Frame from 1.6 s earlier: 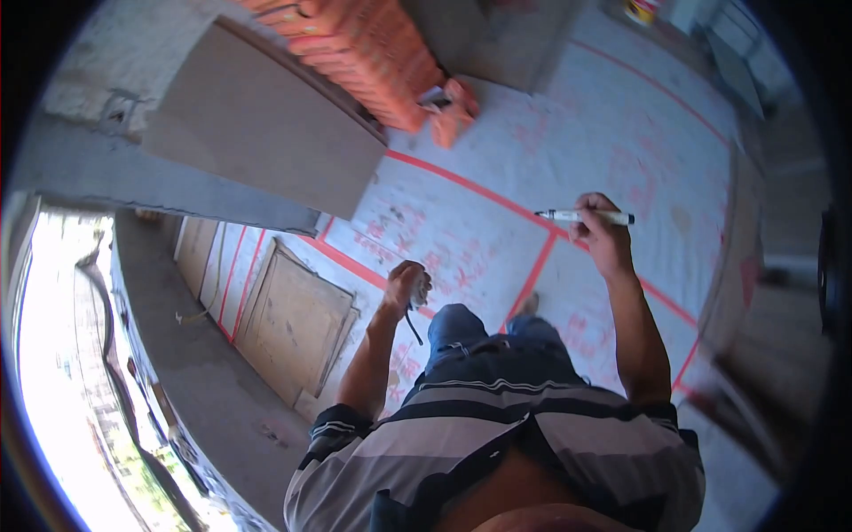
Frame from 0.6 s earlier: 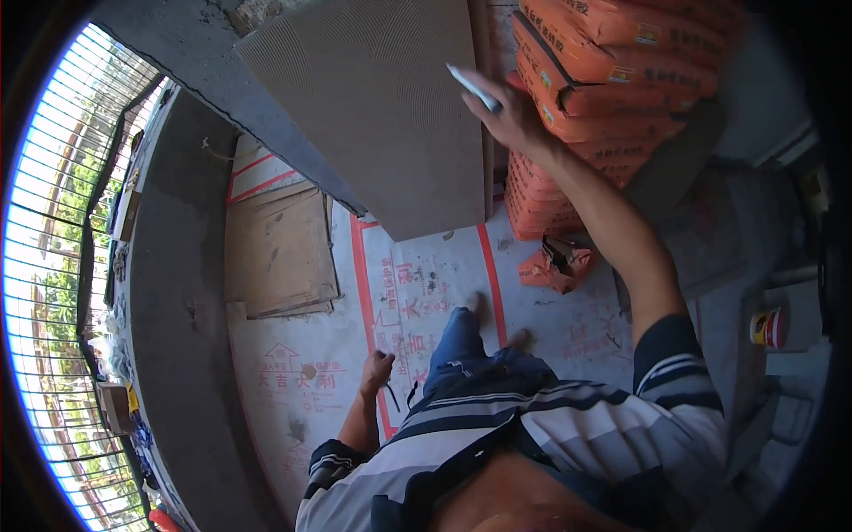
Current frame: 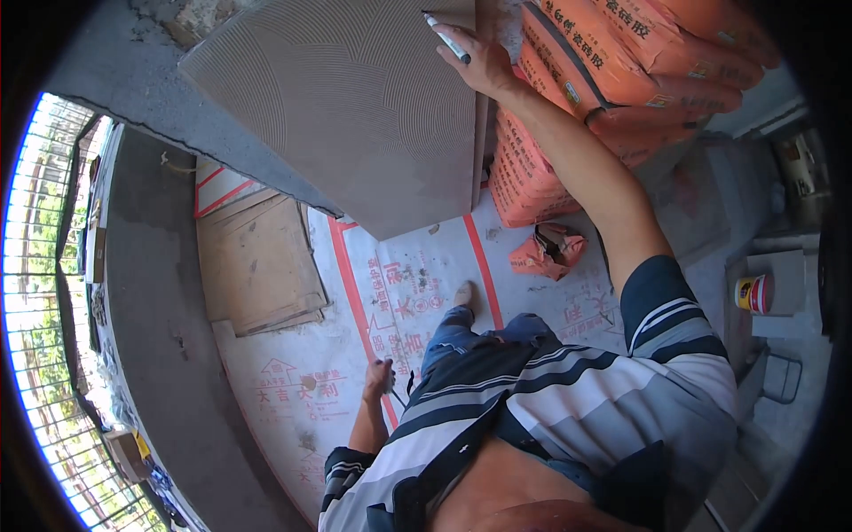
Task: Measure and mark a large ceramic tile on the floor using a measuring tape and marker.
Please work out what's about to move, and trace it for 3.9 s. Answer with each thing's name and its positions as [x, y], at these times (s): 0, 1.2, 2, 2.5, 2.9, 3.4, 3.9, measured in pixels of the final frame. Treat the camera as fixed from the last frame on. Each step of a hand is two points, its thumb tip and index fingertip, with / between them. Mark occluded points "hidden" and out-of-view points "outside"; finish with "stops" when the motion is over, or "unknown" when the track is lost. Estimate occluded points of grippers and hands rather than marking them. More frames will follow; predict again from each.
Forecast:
white marker pen: [447, 39] [639, 380] hidden hidden [758, 268] hidden hidden
blue and white tape measure: [389, 379] [462, 284] [653, 222] [694, 184] [723, 162] [745, 144] hidden
left hand: [390, 360]/[392, 367] [473, 283]/[464, 281] [661, 225]/[656, 222] [698, 193]/[694, 189] [696, 145]/[692, 144] [747, 148]/[745, 146] [743, 127]/[739, 124]
right hand: [444, 48]/[440, 29] [632, 378]/[629, 384] [686, 375]/[682, 376] [734, 293]/[733, 297] [757, 266]/[757, 267] [765, 234]/[764, 234] [777, 221]/[777, 223]

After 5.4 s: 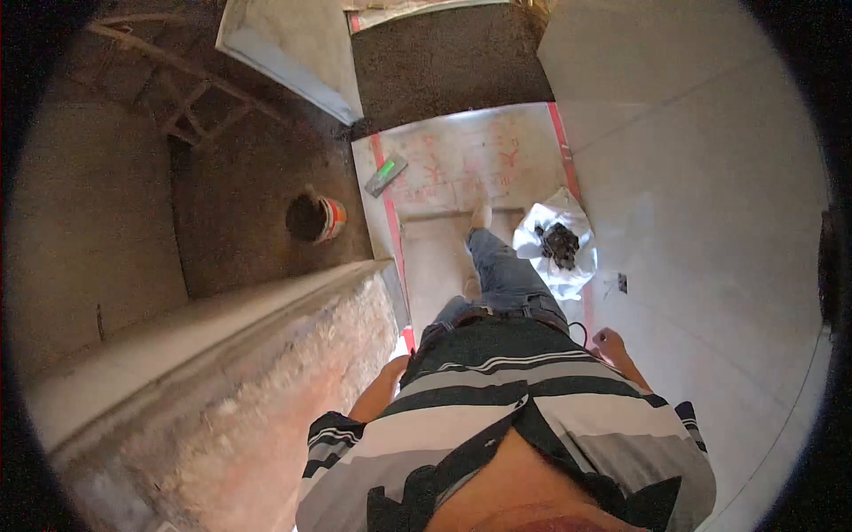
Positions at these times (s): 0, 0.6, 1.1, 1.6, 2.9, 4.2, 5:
white marker pen: hidden hidden hidden hidden outside [689, 33] [664, 54]
blue and white tape measure: hidden hidden [362, 54] hidden outside outside [677, 20]
left hand: [418, 374]/[412, 368] [367, 252]/[362, 258] [373, 48]/[363, 51] [367, 28]/[369, 37] outside outside [685, 26]/[680, 27]
right hand: [596, 337]/[597, 338] [584, 191]/[587, 197] [549, 155]/[548, 161] [572, 111]/[569, 116] outside [691, 33]/[687, 34] [674, 66]/[667, 64]

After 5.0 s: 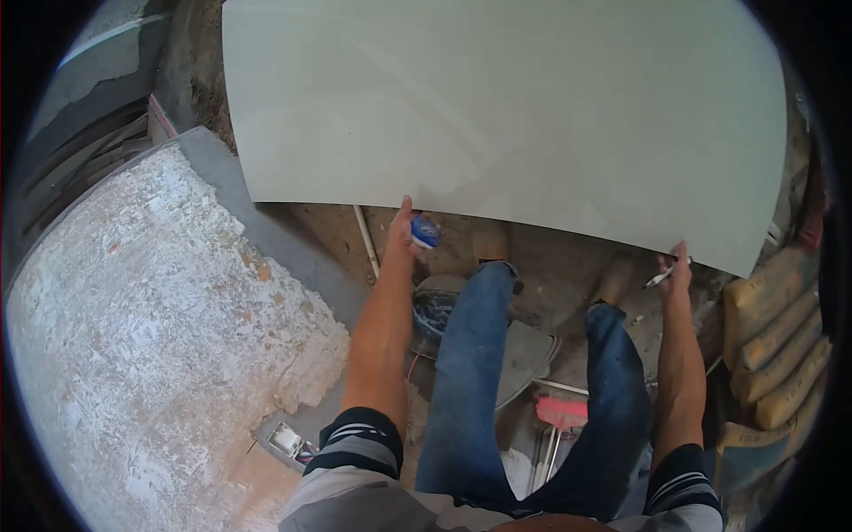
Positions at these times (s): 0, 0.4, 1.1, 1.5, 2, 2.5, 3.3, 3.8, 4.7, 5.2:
white marker pen: [664, 274] [660, 269] [669, 301] [676, 306] [683, 299] [683, 302] [676, 326] [731, 388] hidden hidden
blue and white tape measure: [425, 231] [422, 222] [432, 266] [442, 272] [452, 260] [446, 271] [401, 282] [337, 325] hidden [678, 54]
large glossy cream ceramic tile: [513, 86] [497, 74] [501, 98] [518, 98] [501, 121] [484, 123] [571, 99] [594, 72] hidden hidden
left hand: [408, 199]/[421, 203] [400, 192]/[414, 193] [411, 232]/[425, 236] [418, 237]/[431, 241] [428, 229]/[439, 233] [423, 238]/[435, 239] [386, 245]/[401, 245] [313, 282]/[326, 275] unknown
right hand: [683, 241]/[672, 246] [674, 232]/[665, 242] [685, 268]/[674, 280] [688, 268]/[678, 281] [693, 265]/[684, 274] [693, 264]/[685, 274] [694, 289]/[682, 304] [751, 344]/[742, 358] unknown

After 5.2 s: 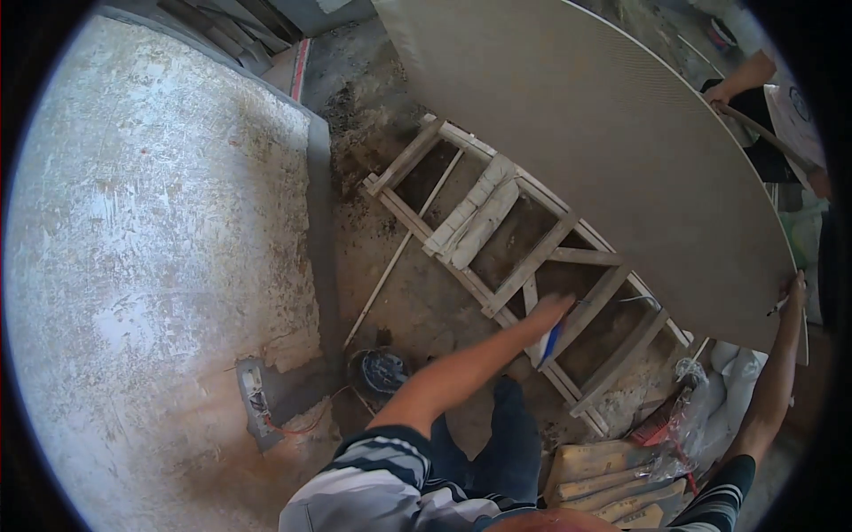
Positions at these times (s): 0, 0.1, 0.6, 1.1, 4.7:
blue and white tape measure: [550, 342] [524, 367] [498, 399] [492, 416] hidden
left hand: [572, 295]/[565, 311] [542, 329]/[536, 344] [517, 371]/[512, 377] [510, 393]/[503, 399] [449, 228]/[442, 218]

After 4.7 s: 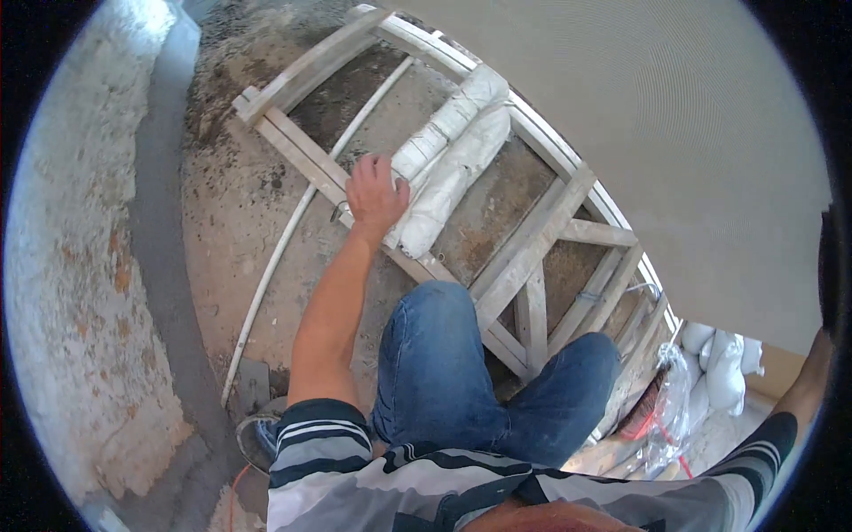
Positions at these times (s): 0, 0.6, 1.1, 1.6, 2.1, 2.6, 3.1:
large glossy cream ceramic tile: hidden hidden [640, 63] [653, 45] [642, 49] stops

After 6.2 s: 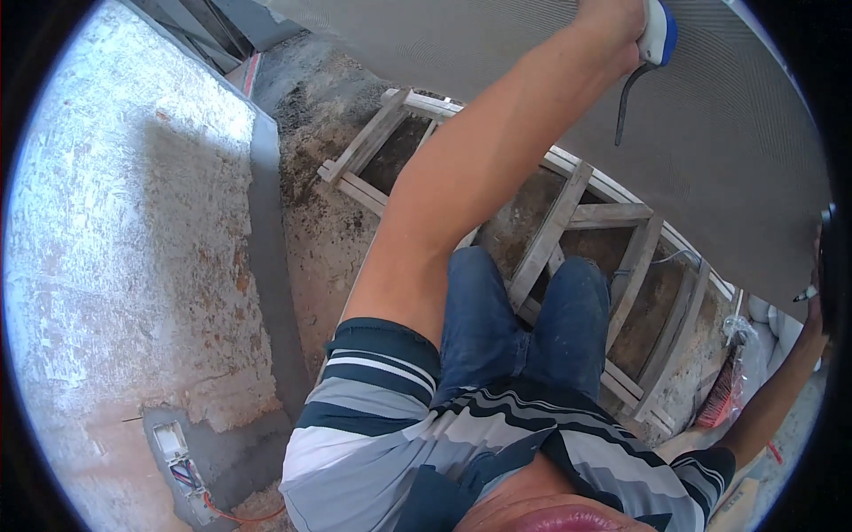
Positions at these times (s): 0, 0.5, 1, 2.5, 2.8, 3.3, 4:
white marker pen: [808, 293] hidden hidden [588, 492] [592, 474] [600, 439] [581, 436]
blue and white tape measure: [658, 32] [656, 65] [632, 138] [412, 404] [436, 410] [471, 399] [471, 436]
large glossy cream ceramic tile: [652, 93] [646, 112] [573, 86] [523, 272] [545, 273] [540, 288] [594, 290]
left hand: outside outside/[657, 7] [631, 20]/[631, 39] [433, 370]/[432, 383] [458, 375]/[455, 390] [481, 374]/[480, 384] [496, 428]/[497, 421]

